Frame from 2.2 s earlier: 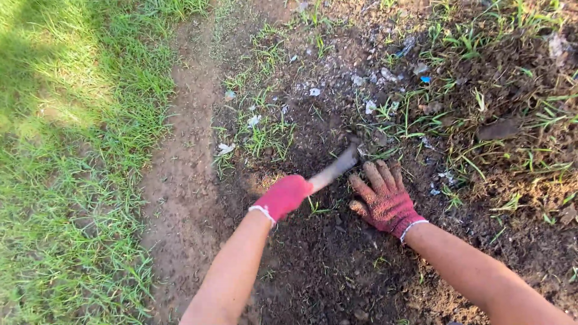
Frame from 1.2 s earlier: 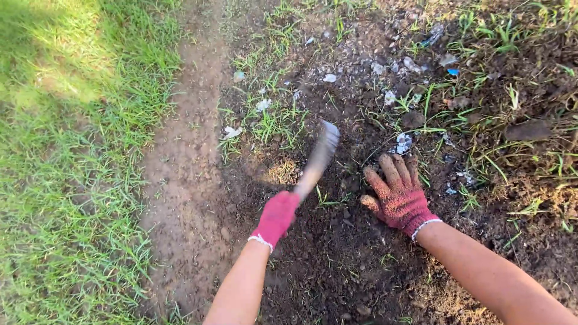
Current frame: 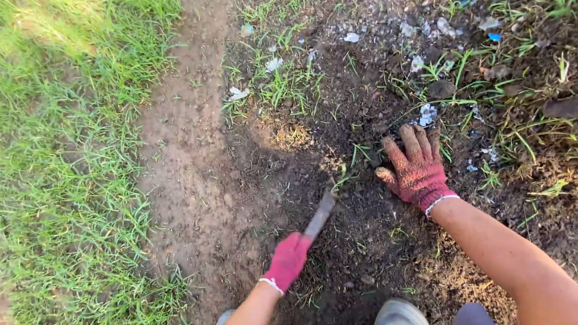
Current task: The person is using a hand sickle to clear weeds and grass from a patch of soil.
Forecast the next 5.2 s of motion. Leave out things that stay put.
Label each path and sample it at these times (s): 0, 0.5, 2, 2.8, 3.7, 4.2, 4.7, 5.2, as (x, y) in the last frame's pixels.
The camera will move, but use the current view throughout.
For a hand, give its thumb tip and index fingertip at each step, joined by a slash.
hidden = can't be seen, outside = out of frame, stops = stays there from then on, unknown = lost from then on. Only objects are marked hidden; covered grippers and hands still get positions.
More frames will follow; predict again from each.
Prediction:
hand sickle with curved metal blade: (322, 215) (271, 169) (272, 170) (389, 198) (363, 117) (260, 131) (137, 116) (208, 138)
left hand: (307, 236)/(305, 248) (275, 206)/(280, 216) (271, 201)/(279, 210) (370, 207)/(365, 214) (363, 162)/(360, 171) (243, 151)/(229, 164) (158, 141)/(163, 139) (191, 159)/(200, 154)
right hand: (377, 171)/(386, 141) (382, 126)/(402, 90) (361, 164)/(366, 149) (410, 200)/(419, 174) (441, 155)/(453, 129) (443, 151)/(462, 122) (457, 149)/(458, 111) (247, 145)/(241, 127)

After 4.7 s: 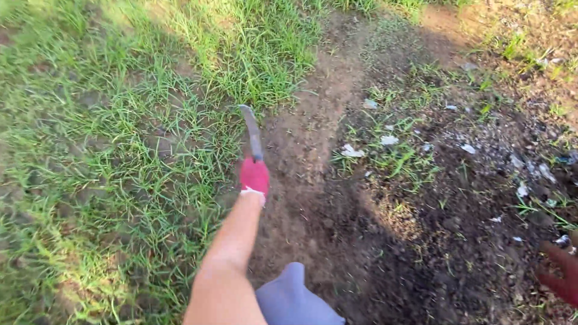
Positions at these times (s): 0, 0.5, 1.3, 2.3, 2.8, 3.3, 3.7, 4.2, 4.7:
hand sickle with curved metal blade: (254, 135) (312, 181) (338, 199) (332, 176) (359, 163) (327, 128) (364, 161) (362, 159) (344, 190)
left hand: (261, 164)/(263, 164) (289, 194)/(293, 192) (322, 216)/(316, 227) (321, 185)/(317, 194) (331, 178)/(328, 188) (330, 155)/(330, 167) (346, 164)/(341, 171) (339, 175)/(329, 185) (323, 210)/(317, 215)
right hand: (535, 276)/(542, 245) (354, 203)/(351, 185) (378, 207)/(396, 186) stops

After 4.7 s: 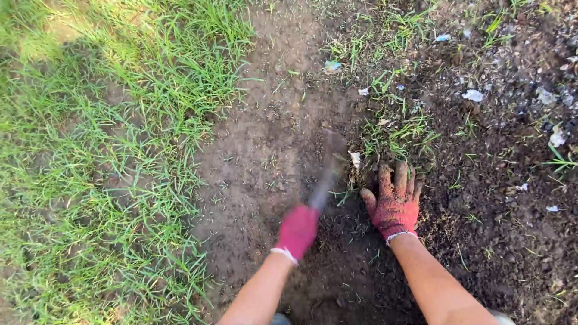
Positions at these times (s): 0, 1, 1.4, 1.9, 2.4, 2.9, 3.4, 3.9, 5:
hand sickle with curved metal blade: (326, 179) (332, 156) (366, 132) (346, 112) (338, 91) (380, 127) (299, 135) (289, 153) (287, 149)
left hand: (306, 210)/(302, 215) (311, 188)/(306, 193) (343, 162)/(334, 171) (330, 151)/(324, 162) (331, 122)/(334, 134) (345, 148)/(337, 156) (305, 171)/(307, 176) (298, 193)/(286, 187) (299, 194)/(284, 184)
right hand: (364, 194)/(384, 168) (366, 195)/(390, 170) (364, 195)/(386, 171) (365, 193)/(386, 169) (364, 191)/(386, 168) (367, 195)/(389, 170) (365, 172)/(389, 146) (358, 200)/(369, 163) (384, 164)/(377, 157)

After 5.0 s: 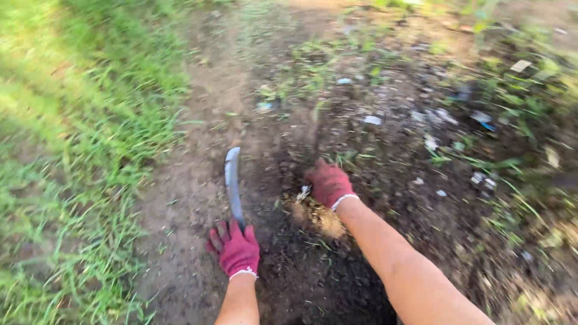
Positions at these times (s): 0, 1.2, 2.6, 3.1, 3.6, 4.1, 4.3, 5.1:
hand sickle with curved metal blade: (232, 188) (238, 195) (303, 197) (226, 200) (319, 216) (300, 224) (248, 202) (293, 175)
left hand: (250, 229)/(234, 222) (257, 236)/(254, 229) (290, 233)/(287, 241) (269, 228)/(273, 239) (311, 251)/(311, 255) (291, 252)/(282, 260) (250, 249)/(252, 252) (283, 216)/(285, 222)
right hand: (320, 186)/(313, 181) (239, 53)/(194, 20) (321, 185)/(313, 176) (330, 184)/(323, 176) (337, 182)/(335, 175) (324, 182)/(317, 166) (341, 175)/(340, 174) (371, 184)/(363, 172)

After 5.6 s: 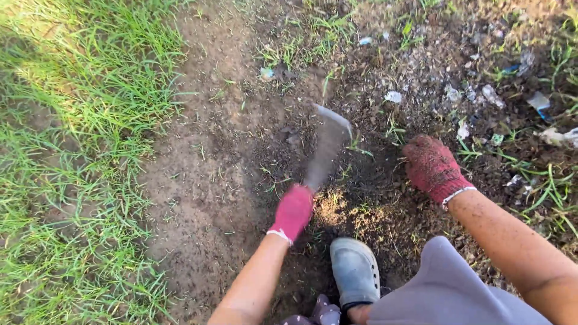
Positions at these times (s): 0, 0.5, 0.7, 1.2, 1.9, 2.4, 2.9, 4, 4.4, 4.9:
hand sickle with curved metal blade: (325, 153) (335, 187) (332, 185) (300, 162) (296, 193) (291, 154) (272, 166) (272, 169) (275, 167) (180, 94)
left hand: (311, 199)/(308, 204) (303, 214)/(298, 221) (311, 216)/(304, 224) (294, 209)/(294, 216) (277, 231)/(281, 225) (282, 189)/(281, 200) (261, 199)/(262, 203) (262, 201)/(266, 206) (266, 204)/(271, 209) (215, 126)/(210, 121)
right hand: (408, 166)/(405, 153) (407, 159)/(407, 147) (406, 159)/(405, 145) (411, 158)/(406, 149) (389, 153)/(386, 141) (360, 172)/(355, 168) (335, 145)/(331, 130) (372, 194)/(384, 160) (434, 188)/(434, 185) (384, 139)/(393, 105)

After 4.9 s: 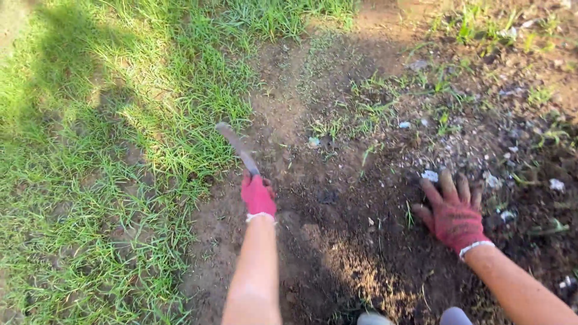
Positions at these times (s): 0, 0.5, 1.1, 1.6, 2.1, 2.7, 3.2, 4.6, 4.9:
hand sickle with curved metal blade: (240, 150) (308, 149) (315, 140) (346, 165) (334, 172) (319, 185) (291, 167) (298, 159) (295, 154)
left hand: (263, 179)/(259, 174) (294, 166)/(305, 175) (314, 172)/(316, 173) (321, 179)/(327, 182) (320, 200)/(319, 198) (306, 209)/(307, 208) (293, 203)/(300, 212) (297, 191)/(291, 186) (295, 185)/(292, 180)
right hand: (417, 210)/(427, 179) (415, 207)/(426, 177) (415, 205)/(425, 177) (415, 206)/(426, 178) (417, 204)/(427, 177) (416, 205)/(425, 177) (416, 206)/(425, 177) (359, 187)/(369, 188) (496, 184)/(500, 183)

